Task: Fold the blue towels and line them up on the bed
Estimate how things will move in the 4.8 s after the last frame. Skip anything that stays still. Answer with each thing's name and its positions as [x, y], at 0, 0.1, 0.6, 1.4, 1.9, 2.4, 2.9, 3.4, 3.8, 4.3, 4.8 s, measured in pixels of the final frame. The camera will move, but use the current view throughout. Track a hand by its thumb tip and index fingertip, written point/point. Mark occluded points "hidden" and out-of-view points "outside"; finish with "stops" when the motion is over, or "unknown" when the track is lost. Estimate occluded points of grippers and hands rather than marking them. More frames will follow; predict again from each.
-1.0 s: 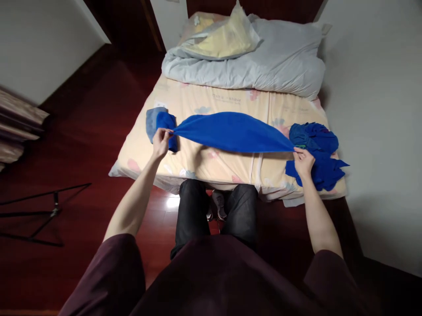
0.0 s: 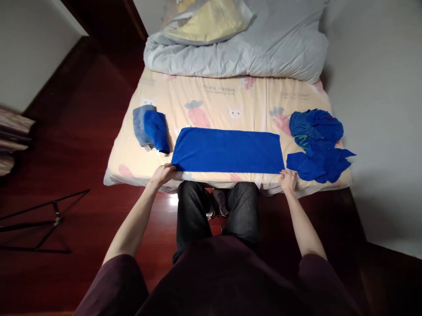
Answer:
blue towel: [228, 151] [228, 151] [227, 151] [228, 152] [228, 151] [223, 154] [222, 157] [220, 155] [216, 154] stops
left hand: [173, 172]/[176, 172] [174, 166]/[177, 166] [166, 151]/[169, 145] [173, 166]/[170, 164] [169, 163]/[167, 165] [166, 153]/[168, 152] [178, 133]/[178, 132] [171, 127]/[169, 127] [186, 141]/[181, 134] [194, 138]/[190, 130] [191, 151]/[187, 142]
right hand: [283, 176]/[278, 174] [283, 176]/[278, 172] [282, 164]/[287, 156] [280, 166]/[283, 163] [281, 171]/[283, 168] [275, 157]/[276, 153] [270, 135]/[271, 134] [273, 132]/[273, 129] [252, 146]/[256, 138] [251, 140]/[255, 133] [250, 151]/[252, 142]

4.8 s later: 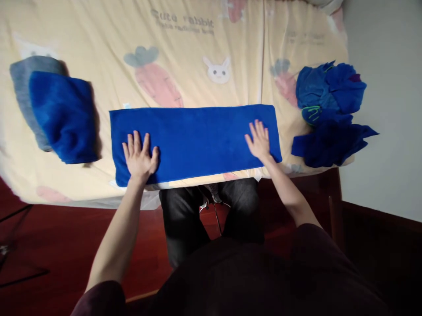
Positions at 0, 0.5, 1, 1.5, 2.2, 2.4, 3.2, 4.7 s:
blue towel: [196, 143] [201, 141] [208, 143] [205, 141] stops
left hand: [159, 150]/[148, 134] [197, 156]/[194, 141] [155, 159]/[140, 148] [141, 123]/[130, 117] [152, 193]/[135, 182] [186, 220]/[176, 207] [209, 227]/[205, 213] [214, 177]/[218, 169]
right hand: [246, 138]/[249, 124] [215, 157]/[213, 140] [268, 150]/[272, 137] [255, 119]/[262, 108] [272, 158]/[279, 147] [258, 191]/[261, 176] [232, 210]/[242, 194] [227, 212]/[228, 192]

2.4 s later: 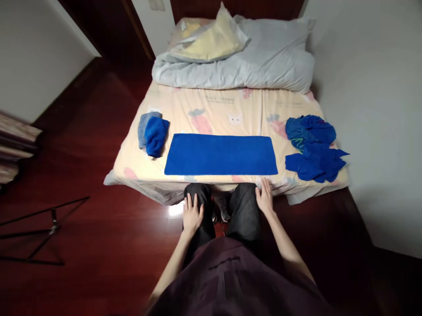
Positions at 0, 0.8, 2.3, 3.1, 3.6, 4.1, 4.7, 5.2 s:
blue towel: [222, 154] [222, 154] [222, 154] [221, 153] [220, 152] [224, 151] [230, 142] [230, 156]
left hand: [201, 204]/[195, 194] [217, 212]/[215, 202] [225, 175]/[228, 169] [223, 175]/[226, 169] [223, 176]/[226, 170] [224, 175]/[227, 173] [201, 160]/[201, 165] [162, 106]/[159, 115]
right hand: [257, 189]/[260, 180] [236, 205]/[245, 192] [232, 204]/[234, 189] [223, 132]/[231, 136] [223, 131]/[228, 132] unknown

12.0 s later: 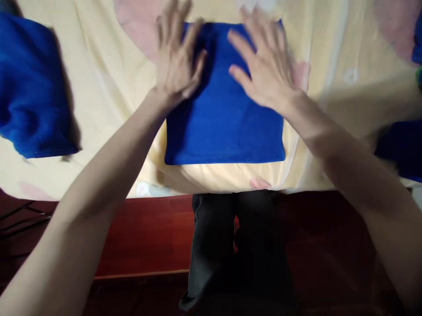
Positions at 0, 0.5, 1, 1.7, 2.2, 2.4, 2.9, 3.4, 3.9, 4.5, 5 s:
blue towel: [224, 97] [224, 97] [225, 94] [227, 93] [225, 92] [226, 94] [227, 101] [228, 117] [228, 139] [227, 122] [225, 137]
left hand: [194, 52]/[190, 18] [226, 76]/[220, 48] [217, 63]/[217, 38] [220, 68]/[221, 42] [211, 80]/[205, 53] [168, 137]/[161, 119] [177, 165]/[172, 151] [172, 171]/[172, 164] [171, 181]/[174, 169] [203, 76]/[193, 56] [209, 173]/[201, 147]
right hand: [241, 66]/[239, 32] [233, 80]/[231, 55] [266, 31]/[279, 10] [273, 18]/[275, 16] [292, 39]/[298, 19] [295, 136]/[299, 122] [277, 160]/[287, 143] [277, 174]/[291, 165] [281, 175]/[290, 166] [238, 77]/[242, 54] [248, 161]/[246, 135]

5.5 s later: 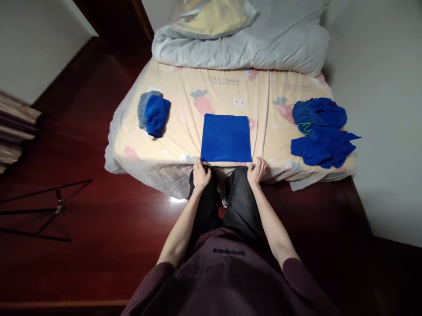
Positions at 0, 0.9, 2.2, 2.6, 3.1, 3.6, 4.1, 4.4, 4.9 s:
left hand: [208, 168]/[200, 156] [200, 162]/[203, 156] [199, 163]/[206, 158] [200, 159]/[204, 155] [199, 155]/[200, 159] stops
right hand: [252, 165]/[254, 157] [251, 164]/[249, 158] [247, 164]/[241, 160] [249, 161]/[244, 157] [248, 155]/[247, 158] stops

